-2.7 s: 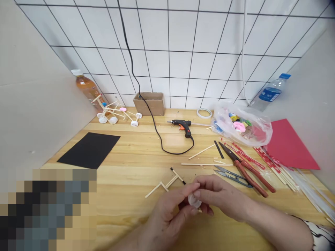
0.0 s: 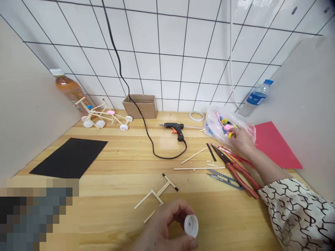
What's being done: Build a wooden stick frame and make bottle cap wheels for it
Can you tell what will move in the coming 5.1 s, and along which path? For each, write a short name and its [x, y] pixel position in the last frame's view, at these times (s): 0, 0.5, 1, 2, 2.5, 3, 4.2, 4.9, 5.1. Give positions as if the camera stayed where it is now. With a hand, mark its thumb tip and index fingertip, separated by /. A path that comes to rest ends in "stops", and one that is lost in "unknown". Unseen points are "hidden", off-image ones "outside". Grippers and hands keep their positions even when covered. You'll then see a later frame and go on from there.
white bottle cap with a hole: [191, 225] outside [195, 241] [192, 229] [192, 230] [192, 230] [189, 223] [179, 214] [181, 211]
left hand: [195, 246]/[194, 223] outside outside/[199, 240] [200, 247]/[193, 225] [199, 250]/[193, 225] outside/[193, 228] [197, 242]/[191, 216] [189, 238]/[187, 204] [190, 232]/[187, 202]
right hand: [232, 134]/[227, 132] [229, 135]/[232, 136] [229, 135]/[231, 134] [224, 135]/[225, 130] stops

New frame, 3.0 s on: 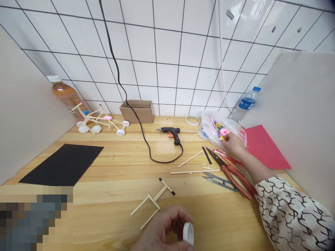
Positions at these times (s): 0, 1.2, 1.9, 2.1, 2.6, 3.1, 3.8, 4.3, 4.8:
white bottle cap with a hole: [188, 234] [186, 226] [176, 217] [178, 215] [181, 221] [179, 221] [181, 213] [179, 213] [177, 216]
left hand: outside/[190, 231] [194, 244]/[188, 220] [186, 240]/[184, 207] [187, 234]/[183, 205] [188, 237]/[189, 212] [190, 239]/[191, 210] [188, 224]/[189, 211] [188, 227]/[183, 210] [189, 235]/[180, 217]

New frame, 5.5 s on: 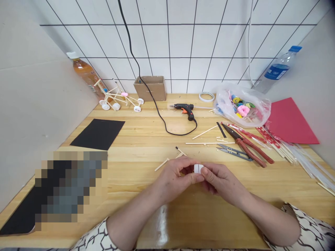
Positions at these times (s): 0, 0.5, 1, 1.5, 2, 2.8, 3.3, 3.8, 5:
white bottle cap: [201, 169] [201, 170] [201, 170] [201, 171] [202, 171] [201, 170] [204, 162] [203, 164] [202, 165]
left hand: [206, 176]/[208, 173] [200, 165]/[201, 175] [201, 166]/[201, 178] [201, 165]/[201, 178] [202, 167]/[204, 178] [203, 166]/[201, 175] [203, 168]/[201, 162] [201, 171]/[205, 159] [200, 172]/[201, 163]
right hand: [200, 167]/[201, 183] [201, 180]/[197, 158] [200, 179]/[194, 165] [201, 177]/[194, 166] [202, 176]/[195, 171] [201, 177]/[194, 165] [201, 167]/[195, 161] [203, 169]/[196, 158] [201, 170]/[196, 159]

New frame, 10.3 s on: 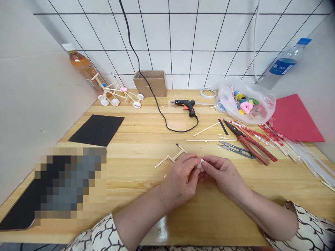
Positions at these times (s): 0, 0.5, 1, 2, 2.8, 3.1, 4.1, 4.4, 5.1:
left hand: [199, 170]/[205, 169] [199, 169]/[206, 166] [198, 170]/[205, 165] [198, 171]/[204, 172] [200, 166]/[204, 160] [199, 167]/[203, 158] [199, 167]/[204, 164] stops
right hand: [201, 163]/[194, 162] [200, 166]/[192, 164] [201, 167]/[191, 162] [202, 169]/[190, 172] [200, 169]/[194, 160] [201, 168]/[195, 160] [200, 169]/[195, 163] stops

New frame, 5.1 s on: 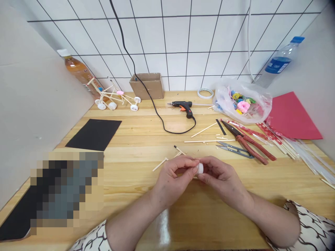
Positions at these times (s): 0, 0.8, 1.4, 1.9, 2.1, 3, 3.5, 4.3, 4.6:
left hand: [199, 169]/[202, 167] [200, 170]/[202, 166] [198, 167]/[205, 161] [200, 169]/[204, 165] [199, 169]/[204, 166] [199, 171]/[204, 166] [199, 170]/[200, 164] [198, 173]/[202, 158] [197, 171]/[201, 156]
right hand: [197, 174]/[193, 164] [198, 174]/[194, 165] [201, 161]/[196, 164] [199, 165]/[198, 165] [200, 165]/[199, 166] [200, 167]/[199, 168] [202, 164]/[198, 166] [201, 163]/[197, 171] [202, 166]/[197, 173]

